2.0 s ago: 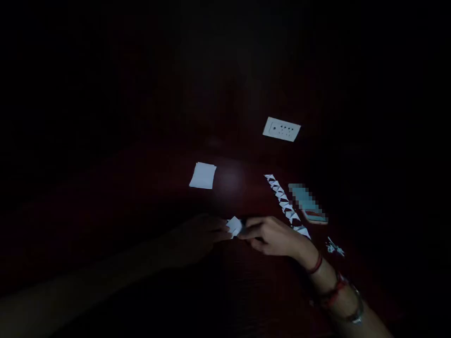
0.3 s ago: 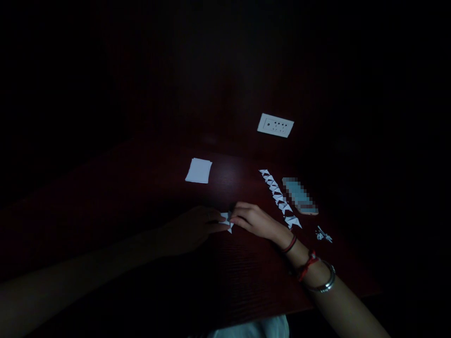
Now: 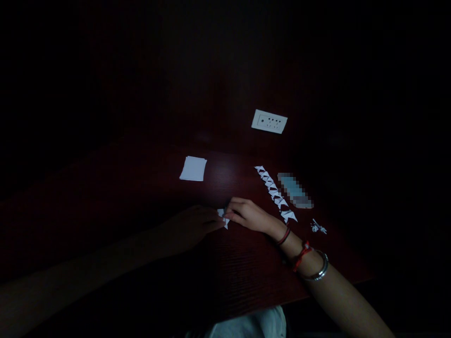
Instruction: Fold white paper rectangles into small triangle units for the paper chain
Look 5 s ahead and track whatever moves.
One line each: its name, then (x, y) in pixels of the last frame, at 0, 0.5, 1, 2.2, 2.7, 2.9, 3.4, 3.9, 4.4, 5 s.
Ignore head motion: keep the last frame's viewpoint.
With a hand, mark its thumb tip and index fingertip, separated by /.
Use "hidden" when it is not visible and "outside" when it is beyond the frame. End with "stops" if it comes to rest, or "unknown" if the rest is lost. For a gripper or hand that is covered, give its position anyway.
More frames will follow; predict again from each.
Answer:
right hand: (226, 217)/(228, 218) (225, 219)/(229, 219) (239, 216)/(234, 216) (238, 227)/(226, 227) (239, 226)/(225, 228) (239, 226)/(223, 228) (240, 226)/(226, 229) (244, 224)/(232, 229) (242, 227)/(231, 232) (231, 214)/(225, 211)

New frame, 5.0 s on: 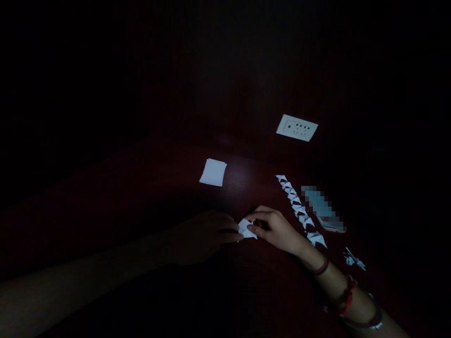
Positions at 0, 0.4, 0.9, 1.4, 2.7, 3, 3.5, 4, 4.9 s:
right hand: (251, 227)/(244, 222) (254, 229)/(246, 223) (250, 226)/(244, 228) (253, 232)/(243, 233) (254, 232)/(243, 235) (256, 231)/(242, 235) (255, 233)/(243, 235) (256, 230)/(244, 235) (264, 231)/(247, 228)

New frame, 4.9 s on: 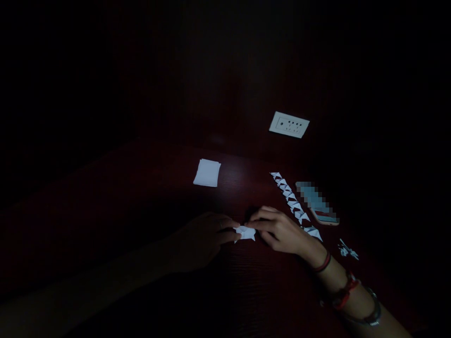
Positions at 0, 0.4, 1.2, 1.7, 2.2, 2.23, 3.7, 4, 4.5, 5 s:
folded white paper unit: (245, 233) (245, 233) (243, 234) (245, 232) (244, 229) (243, 230) (239, 224) (240, 225) (238, 223) (243, 219)
left hand: (219, 243)/(242, 239) (216, 243)/(240, 239) (219, 242)/(243, 237) (216, 242)/(242, 236) (217, 243)/(243, 238) (217, 243)/(243, 238) (212, 239)/(237, 229) (215, 237)/(237, 227) (218, 220)/(229, 219) (223, 197)/(231, 197)
right hand: (261, 230)/(244, 229) (261, 230)/(249, 232) (255, 230)/(235, 229) (259, 230)/(244, 230) (262, 228)/(245, 223) (261, 229)/(243, 224) (249, 222)/(238, 207) (248, 228)/(248, 221) (243, 228)/(244, 214) (249, 227)/(250, 217)

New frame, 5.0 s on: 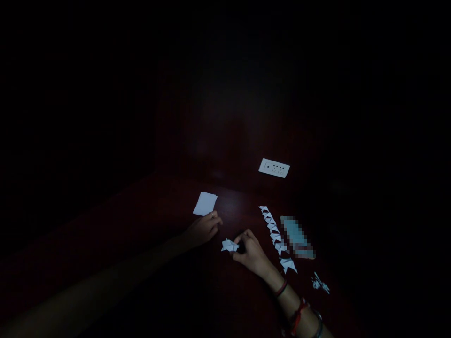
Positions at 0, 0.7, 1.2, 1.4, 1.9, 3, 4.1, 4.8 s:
left hand: (216, 226)/(223, 227) (221, 237)/(229, 234) (223, 235)/(230, 234) (223, 236)/(229, 234) (224, 252)/(234, 248) (223, 252)/(235, 251) (223, 252)/(234, 249) (218, 255)/(232, 250)
right hand: (234, 254)/(235, 245) (238, 248)/(237, 237) (237, 250)/(237, 240) (240, 254)/(240, 232) (239, 254)/(232, 247) (239, 252)/(234, 248) (241, 253)/(237, 247) (245, 254)/(233, 253)

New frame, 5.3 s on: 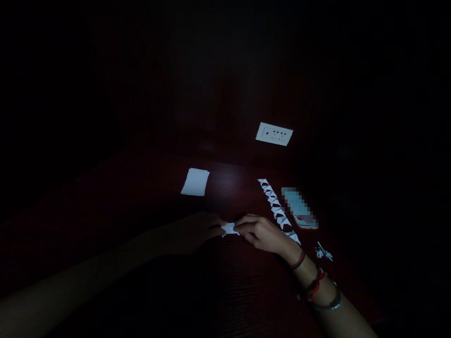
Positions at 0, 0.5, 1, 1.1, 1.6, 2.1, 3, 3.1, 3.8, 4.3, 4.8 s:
folded white paper unit: (230, 229) (231, 229) (230, 228) (230, 228) (231, 227) (228, 228) (246, 240) (246, 242) (298, 248) (303, 261) (303, 261)
left hand: (212, 237)/(229, 234) (217, 237)/(230, 234) (214, 237)/(231, 232) (213, 236)/(230, 232) (211, 236)/(232, 230) (211, 232)/(227, 222) (231, 241)/(239, 230) (232, 241)/(239, 232) (269, 259)/(278, 251) (277, 255)/(284, 250) (198, 196)/(206, 189)
right hand: (243, 233)/(232, 233) (243, 229)/(231, 227) (249, 231)/(231, 226) (248, 232)/(231, 229) (245, 230)/(234, 221) (232, 235)/(230, 224) (249, 253)/(244, 237) (249, 250)/(245, 236) (307, 256)/(299, 244) (306, 251)/(300, 241) (224, 192)/(225, 187)

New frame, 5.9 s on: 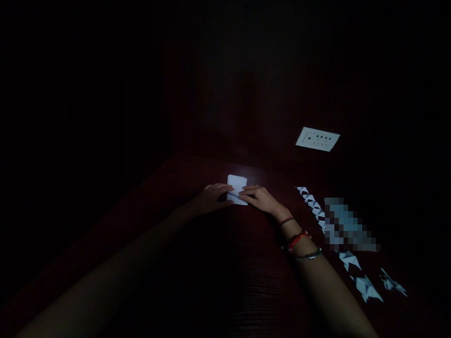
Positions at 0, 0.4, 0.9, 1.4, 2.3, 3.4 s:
white paper rectangle: (237, 189) (237, 188) (237, 190) (251, 198) (260, 242) (256, 233)
left hand: (233, 203)/(234, 190) (231, 195)/(233, 190) (229, 193)/(232, 189) (232, 196)/(238, 184) (241, 244)/(250, 229) (236, 238)/(249, 229)
right hand: (241, 198)/(237, 196) (241, 200)/(238, 196) (243, 196)/(241, 198) (269, 209)/(268, 210) (259, 262)/(255, 229) (268, 253)/(257, 238)

